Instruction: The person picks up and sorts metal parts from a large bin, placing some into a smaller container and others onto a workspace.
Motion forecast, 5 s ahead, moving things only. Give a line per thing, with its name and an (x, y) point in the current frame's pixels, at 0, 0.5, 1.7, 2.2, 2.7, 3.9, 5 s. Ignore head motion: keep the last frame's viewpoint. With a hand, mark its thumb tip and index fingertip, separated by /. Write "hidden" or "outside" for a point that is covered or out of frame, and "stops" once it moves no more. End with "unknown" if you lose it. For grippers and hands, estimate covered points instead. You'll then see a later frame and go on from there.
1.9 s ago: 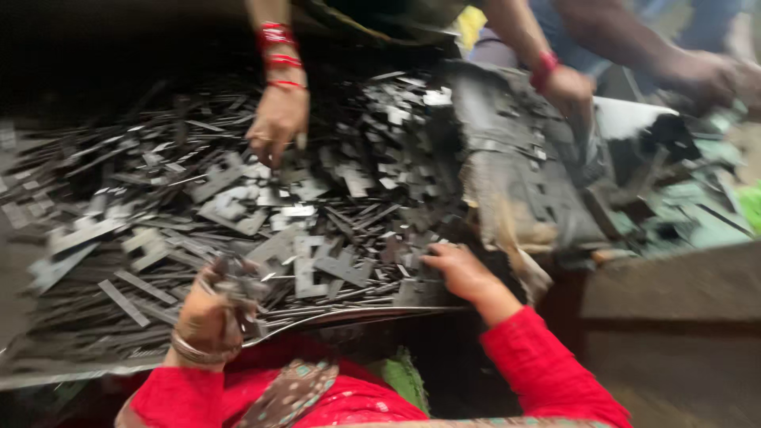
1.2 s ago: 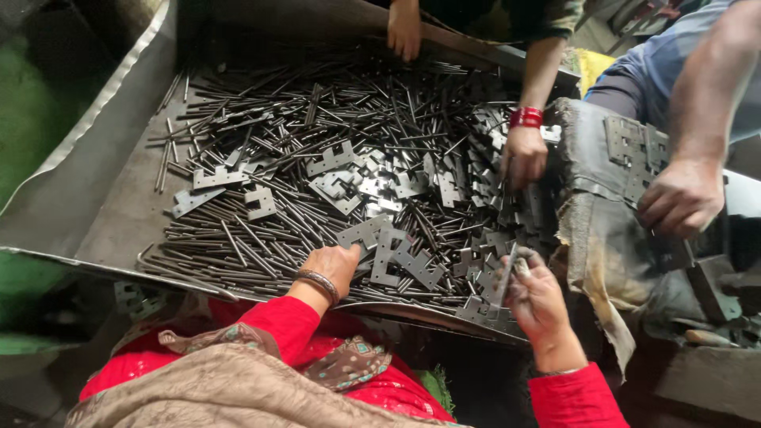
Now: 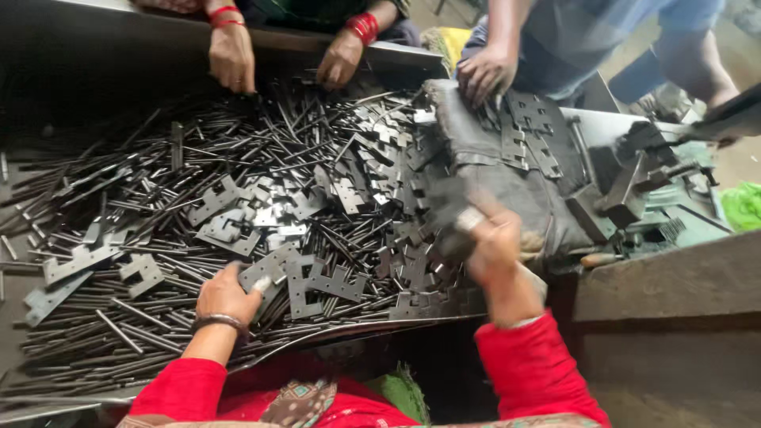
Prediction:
notched steel hinge leaf: (455, 226) (534, 199) hidden hidden hidden hidden hidden
dark steel hinge leaf: (454, 238) (539, 201) hidden hidden hidden hidden hidden
notched steel hinge leaf: (268, 269) (302, 265) (247, 274) (302, 290) (500, 200) (536, 205) hidden
left hand: (265, 275)/(239, 259) (287, 273)/(291, 260) (230, 277)/(236, 270) (289, 278)/(307, 264) (278, 289)/(258, 244) (257, 313)/(266, 310) (309, 291)/(317, 271)
right hand: (468, 217)/(473, 201) (452, 255)/(429, 241) (409, 271)/(405, 255) (347, 293)/(341, 269) (514, 206)/(519, 180) (421, 279)/(423, 255) (394, 273)/(387, 259)

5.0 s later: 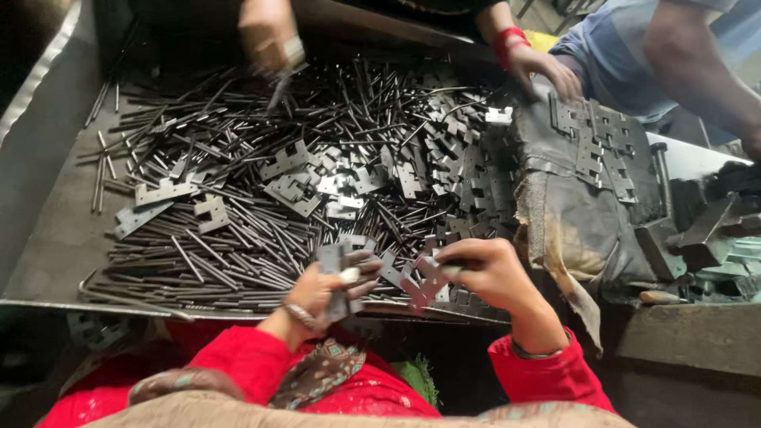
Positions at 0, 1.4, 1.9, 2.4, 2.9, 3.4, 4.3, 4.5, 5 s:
notched steel hinge leaf: (339, 273) (292, 243) (345, 239) (290, 238) (360, 262) (519, 223) (596, 223) stops
notched steel hinge leaf: (212, 214) (212, 214) (212, 214) (212, 214) (212, 214) (212, 220) (269, 201) (345, 274) (335, 268)
left hand: (354, 274)/(364, 257) (312, 243)/(312, 215) (332, 248)/(329, 242) (305, 249)/(308, 238) (357, 241)/(384, 248) (240, 247)/(214, 224) (297, 229)/(292, 186) (331, 271)/(335, 258) (317, 273)/(322, 262)
right hand: (441, 272)/(436, 257) (434, 276)/(450, 251) (447, 276)/(449, 259) (462, 262)/(456, 248) (381, 295)/(379, 257) (532, 246)/(541, 218) (415, 298)/(411, 268) (419, 263)/(416, 235) (444, 201)/(440, 187)

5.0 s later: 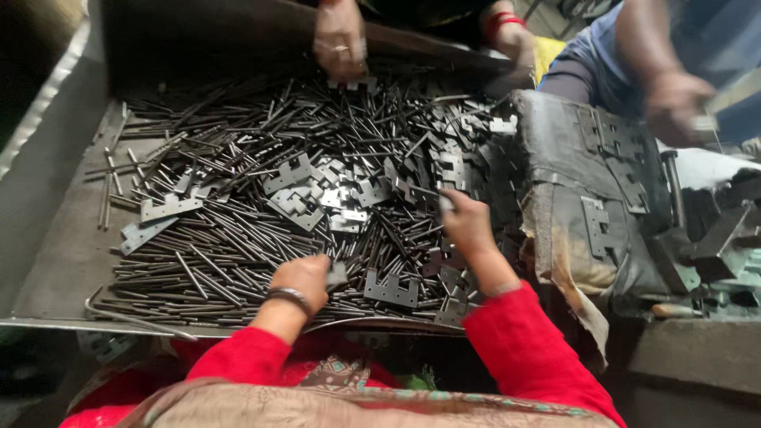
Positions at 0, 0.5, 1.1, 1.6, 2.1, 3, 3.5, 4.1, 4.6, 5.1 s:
notched steel hinge leaf: (391, 289) (391, 289) (391, 289) (276, 251) (352, 278) (342, 278) (364, 265) (630, 216) hidden hidden
notched steel hinge leaf: (335, 276) (372, 279) (607, 220) (588, 228) (588, 228) hidden hidden hidden hidden hidden
shiny steel hinge leaf: (170, 208) (170, 208) (170, 208) (170, 208) (170, 208) (170, 208) (170, 208) (170, 208) (170, 208) (177, 185)
left hand: (319, 281)/(324, 270) (383, 278)/(387, 257) (385, 288)/(366, 258) (301, 243)/(302, 228) (336, 276)/(334, 275) (343, 272)/(356, 260) (356, 254)/(375, 242) (185, 271)/(170, 259) (60, 330)/(42, 339) (73, 324)/(81, 327)
right hand: (445, 205)/(440, 191) (398, 300)/(396, 265) (595, 220)/(610, 190) (468, 314)/(459, 288) (462, 273)/(459, 260) (372, 303)/(354, 256) (382, 291)/(375, 261) (616, 235)/(622, 209) (313, 215)/(301, 161) (229, 198)/(213, 149)

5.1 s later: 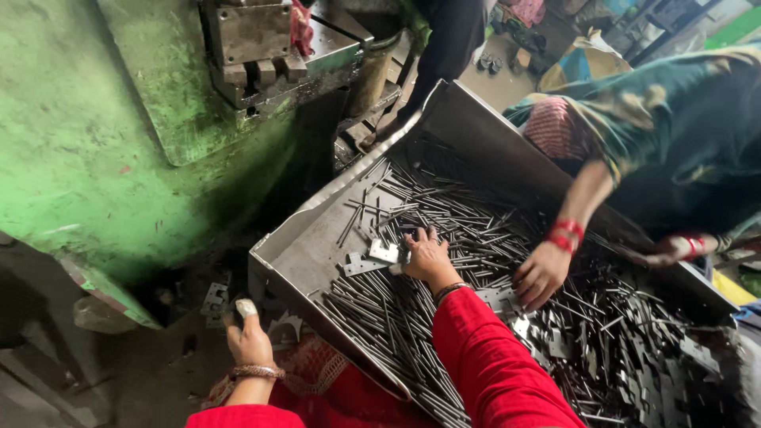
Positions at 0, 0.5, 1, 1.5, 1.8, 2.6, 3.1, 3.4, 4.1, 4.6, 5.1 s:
shiny steel hinge leaf: (384, 251) (431, 242) (493, 423) hidden hidden (504, 416) (501, 414) (495, 416) (504, 369) outside outside
bluish steel hinge leaf: (363, 264) (363, 264) (363, 264) (347, 270) (368, 266) outside hidden hidden hidden hidden hidden
left hand: (245, 304)/(237, 306) (253, 304)/(252, 296) (268, 300)/(261, 296) (266, 314)/(259, 315) (254, 310)/(249, 303) (487, 397)/(491, 371) (476, 408)/(481, 383) (472, 399)/(477, 390) (500, 396)/(506, 362) outside/(504, 405) (449, 410)/(470, 406)
right hand: (395, 276)/(406, 233) (435, 260)/(427, 246) (514, 407)/(488, 390) (349, 286)/(349, 245) (368, 274)/(368, 264) outside (541, 397)/(544, 380) (531, 397)/(530, 375) outside/(568, 409) outside outside

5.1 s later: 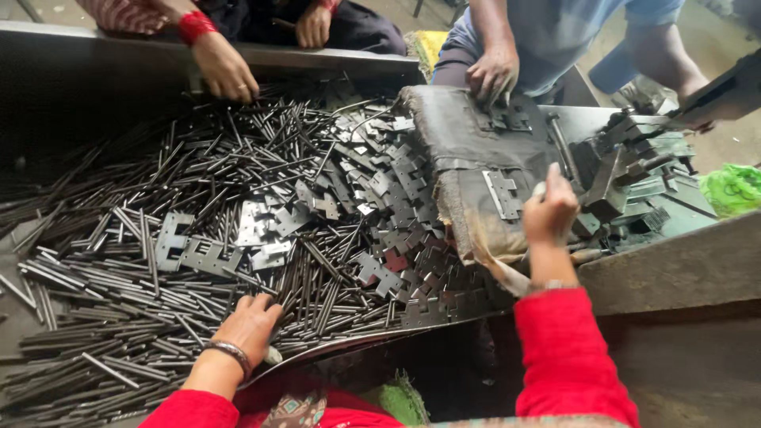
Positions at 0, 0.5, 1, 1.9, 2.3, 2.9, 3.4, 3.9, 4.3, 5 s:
shiny steel hinge leaf: (541, 190) (520, 199) (520, 199) (520, 199) hidden hidden hidden hidden hidden hidden
notched steel hinge leaf: hidden hidden (267, 278) (327, 270) (433, 219) (475, 168) (466, 182) (466, 182) hidden hidden
shiny steel hinge leaf: hidden hidden hidden hidden hidden hidden hidden (283, 323) (265, 318) (185, 328)
left hand: (262, 334)/(277, 312) (266, 323)/(262, 310) (262, 289)/(274, 269) (322, 277)/(316, 266) (286, 289)/(289, 277) (275, 315)/(273, 300) (240, 319)/(248, 294) (267, 341)/(268, 327) (251, 333)/(256, 316) (203, 311)/(199, 301)
right hand: (542, 189)/(550, 166) (375, 281)/(373, 251) (377, 277)/(359, 253) (350, 294)/(334, 261) (442, 237)/(436, 212) (478, 190)/(482, 152) (317, 254)/(307, 246) (286, 232)/(298, 218) (311, 217)/(308, 214) (368, 237)/(366, 236)

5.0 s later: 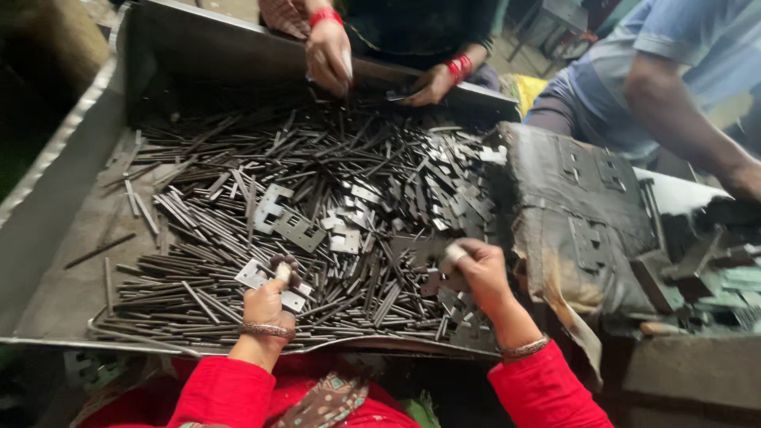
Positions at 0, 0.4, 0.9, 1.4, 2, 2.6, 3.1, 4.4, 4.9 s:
shiny steel hinge leaf: (271, 284) (279, 285) (296, 297) (362, 312) (588, 245) (589, 249) (589, 249) hidden hidden
notched steel hinge leaf: hidden (398, 298) (398, 298) (398, 298) (398, 298) (330, 273) (497, 297) (467, 276) (583, 236)
left hand: (287, 275)/(285, 265) (295, 274)/(298, 264) (311, 287)/(322, 271) (366, 296)/(384, 283) (354, 308)/(353, 284) (324, 283)/(323, 267) (346, 307)/(345, 296) (347, 263)/(355, 244) (355, 311)/(364, 294)
right hand: (447, 252)/(444, 250) (442, 310)/(445, 277) (470, 293)/(469, 281) (429, 290)/(433, 245) (576, 249)/(585, 222) (472, 314)/(458, 303) (510, 270)/(488, 266) (467, 285)/(453, 267) (563, 253)/(582, 221)

